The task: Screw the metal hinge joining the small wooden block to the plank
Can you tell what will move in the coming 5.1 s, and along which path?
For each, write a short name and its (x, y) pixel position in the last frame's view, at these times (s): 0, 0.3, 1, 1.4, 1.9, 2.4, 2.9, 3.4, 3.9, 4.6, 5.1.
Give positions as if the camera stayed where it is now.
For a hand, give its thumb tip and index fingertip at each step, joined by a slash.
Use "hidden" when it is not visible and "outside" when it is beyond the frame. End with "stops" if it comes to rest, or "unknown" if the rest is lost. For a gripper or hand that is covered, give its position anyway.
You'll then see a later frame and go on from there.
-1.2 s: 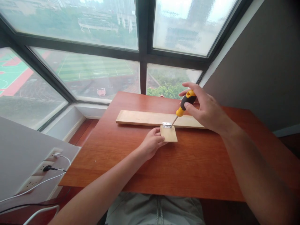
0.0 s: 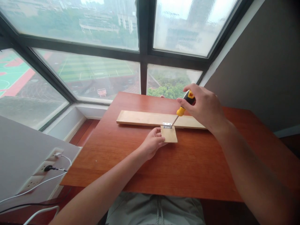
yellow and black screwdriver: (181, 110) (182, 110) (182, 112) (181, 113) (184, 115) (183, 114) (184, 116) (182, 115) (185, 114) (188, 108) (189, 118)
left hand: (168, 140)/(165, 131) (167, 140)/(164, 130) (168, 139)/(165, 129) (167, 139)/(164, 129) (167, 139)/(164, 129) (167, 138)/(164, 129) (167, 139)/(164, 129) (167, 139)/(164, 129) (167, 139)/(164, 130) (166, 139)/(164, 129) (156, 133)/(160, 127)
right hand: (180, 99)/(183, 92) (186, 100)/(180, 88) (180, 106)/(180, 98) (186, 109)/(180, 98) (193, 112)/(184, 100) (190, 111)/(184, 101) (192, 113)/(186, 102) (187, 111)/(182, 100) (187, 102)/(195, 101) (199, 94)/(200, 100) (199, 122)/(191, 126)

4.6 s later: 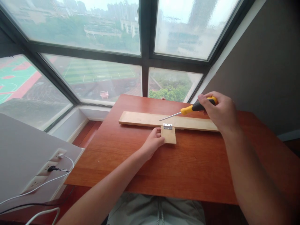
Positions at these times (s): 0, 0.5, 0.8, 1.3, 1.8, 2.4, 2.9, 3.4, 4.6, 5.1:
yellow and black screwdriver: (188, 110) (190, 120) (194, 128) (197, 128) (197, 128) (197, 128) (197, 128) (196, 128) (192, 127) (192, 125)
small wooden block: (169, 136) (168, 136) (168, 136) (168, 136) (167, 119) (165, 119) (165, 119) (170, 129) (165, 135) (176, 130)
long wooden plank: (169, 121) (169, 121) (169, 121) (169, 121) (169, 121) (169, 121) (169, 121) (169, 121) (169, 121) (178, 117)
left hand: (167, 140)/(165, 130) (157, 134)/(161, 129) (156, 134)/(163, 132) (157, 134)/(165, 130) (161, 119)/(163, 113) (160, 116)/(159, 112) (162, 112)/(161, 112) (164, 132)/(165, 133) (151, 125)/(153, 120) (163, 121)/(163, 117)
right hand: (199, 96)/(201, 102) (200, 124)/(192, 128) (195, 135)/(191, 130) (193, 129)/(190, 131) (194, 128)/(190, 129) (193, 129)/(191, 129) (193, 129)/(191, 129) (193, 129)/(191, 129) (189, 129)/(188, 132) (192, 130)/(191, 127)

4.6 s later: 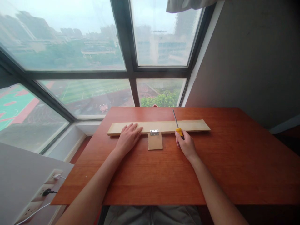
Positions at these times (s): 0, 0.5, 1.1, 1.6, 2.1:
yellow and black screwdriver: (179, 131) (180, 129) (188, 127) (189, 126) (187, 124)
small wooden block: (155, 142) (166, 135) (176, 129) (178, 127) (178, 127)
long wooden plank: (159, 127) (168, 122) (178, 117) (179, 116) (180, 115)
left hand: (141, 134)/(143, 129) (152, 128)/(153, 124) (164, 121)/(163, 121) (165, 119)/(165, 119) (161, 129)/(165, 124)
right hand: (176, 133)/(176, 136) (180, 133)/(180, 131) (188, 133)/(189, 128) (190, 132)/(192, 126) (188, 130)/(189, 125)

